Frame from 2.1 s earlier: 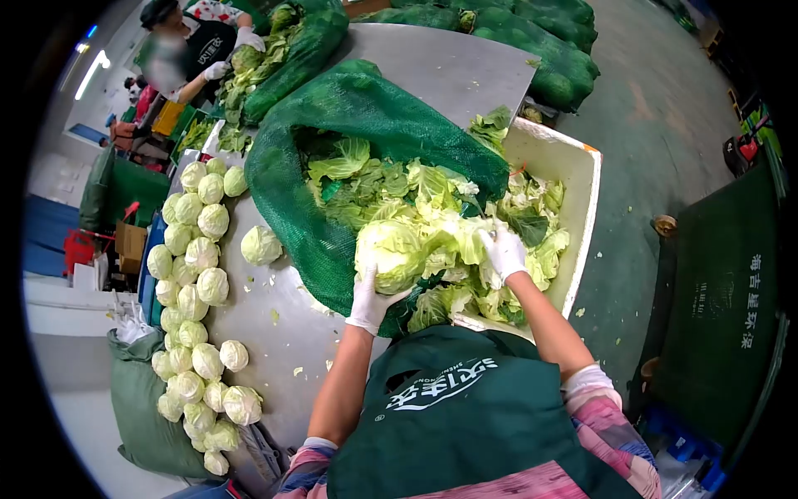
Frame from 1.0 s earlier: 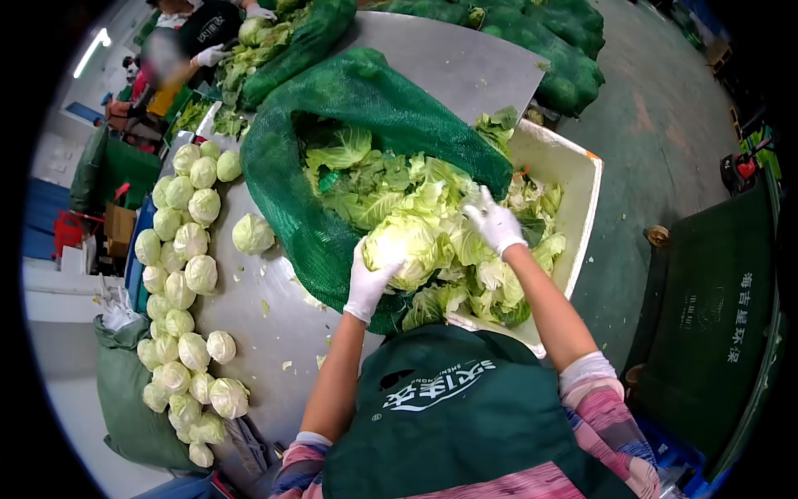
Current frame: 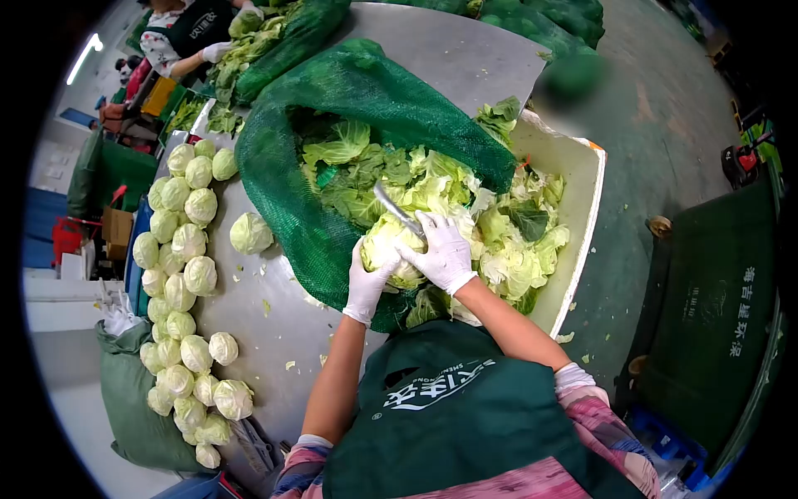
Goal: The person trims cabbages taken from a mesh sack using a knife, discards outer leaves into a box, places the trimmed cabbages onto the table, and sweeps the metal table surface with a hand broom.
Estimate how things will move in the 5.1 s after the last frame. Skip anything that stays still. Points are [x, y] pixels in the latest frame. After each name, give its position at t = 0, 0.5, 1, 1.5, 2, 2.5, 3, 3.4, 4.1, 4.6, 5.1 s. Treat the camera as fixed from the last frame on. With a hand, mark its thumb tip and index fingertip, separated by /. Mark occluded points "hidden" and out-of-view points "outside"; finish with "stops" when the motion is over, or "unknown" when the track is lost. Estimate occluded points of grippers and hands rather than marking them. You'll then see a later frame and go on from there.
pale green cabbage: [395, 249] [396, 251] [391, 257] [407, 245] [416, 237] [401, 247] [417, 234] [414, 238] [403, 236] [411, 231] [415, 249]
knife: [401, 215] [419, 190] [433, 210] [415, 220] [417, 222] [452, 217] [488, 213] [413, 216] [413, 216] [412, 215] [454, 196]
left hand: [397, 258]/[371, 237] [397, 261]/[371, 241] [392, 268]/[369, 259] [432, 265]/[375, 226] [440, 257]/[384, 218] [401, 265]/[373, 246] [434, 252]/[381, 219] [438, 254]/[378, 218] [412, 248]/[379, 240] [433, 254]/[389, 212] [424, 277]/[383, 230]
right hand: [404, 246]/[424, 210] [408, 217]/[428, 205] [427, 234]/[437, 221] [428, 242]/[447, 205] [431, 235]/[441, 205] [455, 196]/[461, 194] [476, 215]/[495, 184] [430, 231]/[438, 192] [461, 218]/[465, 210] [431, 226]/[434, 192] [456, 217]/[469, 210]

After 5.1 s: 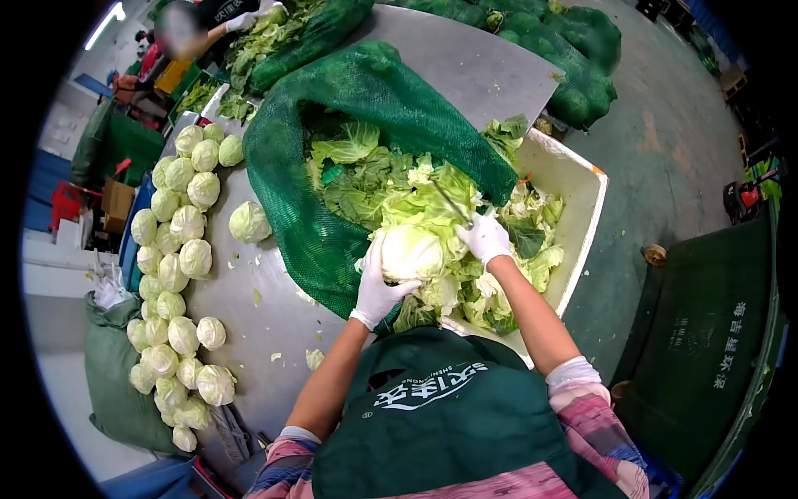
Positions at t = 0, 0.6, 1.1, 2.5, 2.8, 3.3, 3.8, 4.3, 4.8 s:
pale green cabbage: [411, 254] [429, 242] [430, 241] [401, 267] [352, 259] [369, 255] [272, 287] [168, 333] [166, 373]
knife: [454, 207] [480, 220] [446, 218] [434, 214] [437, 224] [445, 247] [482, 248] [433, 266] [424, 248]
left hand: [417, 283]/[382, 233] [453, 259]/[406, 216] [453, 265]/[412, 217] [413, 278]/[375, 245] [319, 264]/[364, 246] [331, 258]/[384, 238] [261, 297]/[287, 266] [154, 357]/[157, 327] unknown
right hand: [454, 228]/[468, 222] [472, 243]/[489, 210] [456, 227]/[461, 209] [436, 246]/[446, 217] [500, 249]/[517, 229] [440, 275]/[448, 240] [470, 274]/[467, 263] [433, 269]/[436, 261] unknown

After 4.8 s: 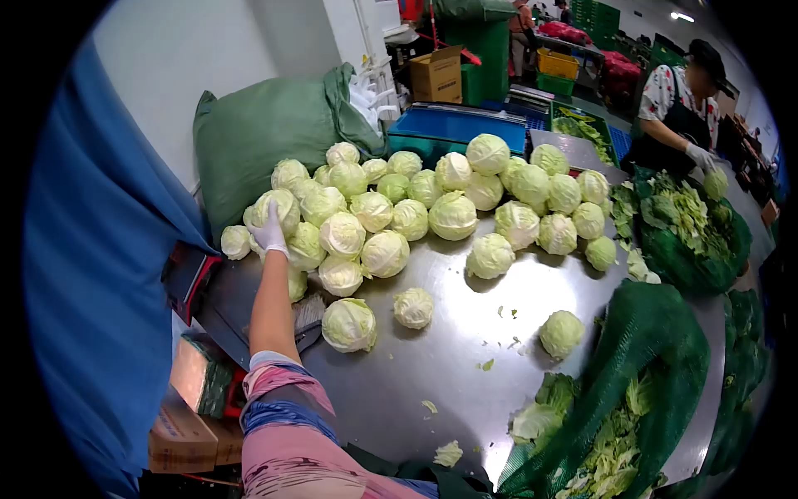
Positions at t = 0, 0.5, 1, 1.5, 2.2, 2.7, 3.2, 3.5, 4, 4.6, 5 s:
pale green cabbage: [331, 247] [283, 225] hidden hidden hidden hidden hidden hidden hidden hidden hidden
large leafy cabbage: hidden hidden hidden hidden hidden [635, 421] [629, 415] [613, 428] [587, 448] [582, 467] [564, 481]
knife: [580, 493] [593, 483] [605, 472] [678, 416] [701, 401] [672, 412] [657, 425] [644, 466] [631, 468] outside outside
green mesh sack: [630, 380] [630, 380] [630, 380] [637, 373] [633, 368] [609, 369] [607, 384] stops

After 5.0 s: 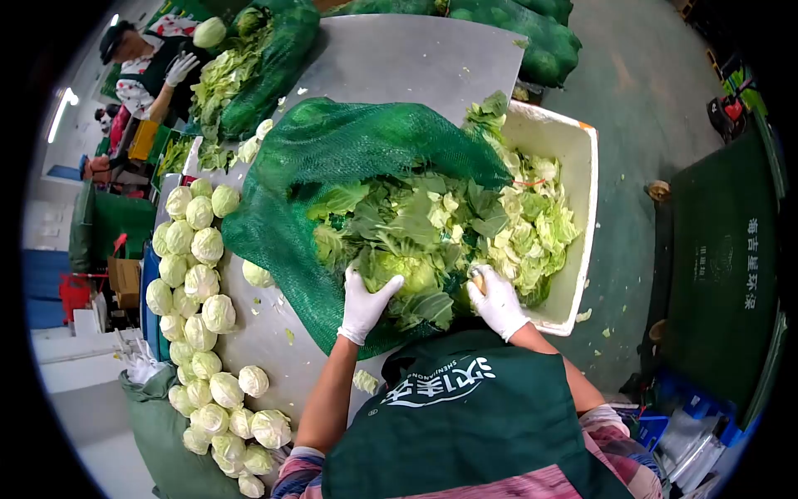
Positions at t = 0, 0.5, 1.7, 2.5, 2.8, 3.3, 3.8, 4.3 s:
large leafy cabbage: [405, 277] [391, 292] [410, 286] [422, 164] [448, 195] [418, 233] [403, 246] [400, 251]
knife: [475, 274] [437, 296] hidden hidden hidden hidden hidden hidden
left hand: [398, 280]/[377, 258] [391, 319]/[374, 292] [392, 304]/[370, 269] [393, 251]/[361, 181] [423, 233]/[407, 190] [416, 255]/[418, 235] [412, 261]/[409, 241] [375, 257]/[379, 245]
right hand: [468, 283]/[473, 269] [443, 311]/[445, 296] [451, 292]/[453, 293] [522, 185]/[519, 120] [505, 224]/[508, 180] [468, 264]/[467, 211] [456, 270]/[454, 221] [556, 180]/[561, 175]

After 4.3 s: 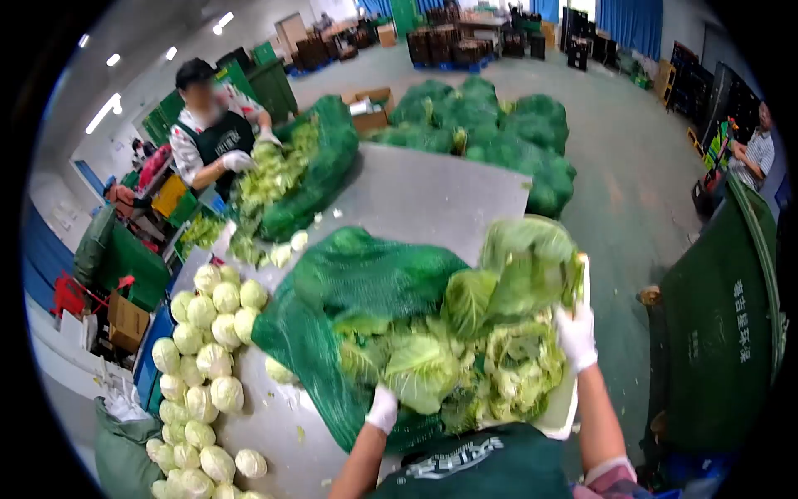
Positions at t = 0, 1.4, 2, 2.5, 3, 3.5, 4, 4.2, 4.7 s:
large leafy cabbage: [418, 371] [446, 364] [443, 379] [444, 362] [438, 369] [442, 360] [444, 358] [443, 357] [448, 363]
bunch of large outer cabbage leaves: [514, 277] [524, 335] stops
left hand: [398, 373]/[400, 364] [452, 364]/[411, 338] [443, 397]/[404, 358] [454, 361]/[416, 344] [435, 384]/[409, 357] [452, 365]/[412, 361] [452, 360]/[416, 355] [452, 353]/[418, 352] [447, 373]/[413, 362]
right hand: [552, 309]/[556, 305] [458, 361]/[458, 331] [482, 319]/[486, 316] [462, 364]/[465, 336] [498, 323]/[504, 326] [462, 364]/[474, 339] [463, 352]/[472, 331] [460, 342]/[466, 324] [488, 333]/[489, 326]

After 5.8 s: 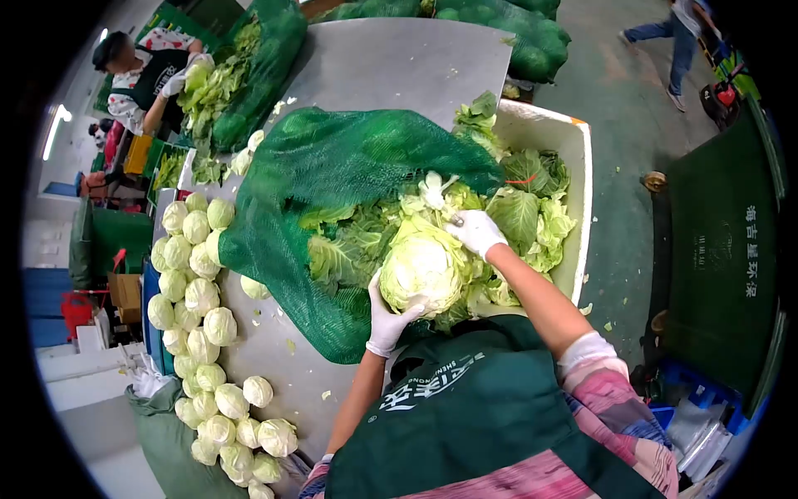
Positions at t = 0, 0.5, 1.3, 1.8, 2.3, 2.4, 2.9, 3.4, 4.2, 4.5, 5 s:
large leafy cabbage: [423, 271] [417, 267] [417, 269] [409, 253] [423, 239] [421, 237] [424, 245] [437, 233] [429, 247] [434, 263] [420, 265]
knife: [449, 220] [404, 218] [434, 226] [481, 227] [424, 233] [425, 233] [457, 219] [443, 224] [422, 213] [414, 209] [432, 213]
left hand: [424, 306]/[386, 268] [413, 297]/[385, 257] [410, 301]/[384, 256] [403, 274]/[387, 257] [437, 274]/[401, 208] [439, 276]/[402, 209] [433, 282]/[396, 215] [454, 266]/[420, 202] [436, 279]/[393, 223] [443, 295]/[409, 236] [427, 301]/[388, 240]
right hand: [444, 229]/[453, 222] [430, 228]/[433, 218] [452, 264]/[449, 226] [463, 234]/[476, 223] [437, 252]/[455, 215] [436, 250]/[455, 213] [444, 226]/[458, 217] [451, 247]/[466, 215] [468, 209]/[478, 207] [419, 241]/[436, 220] [424, 242]/[441, 219]

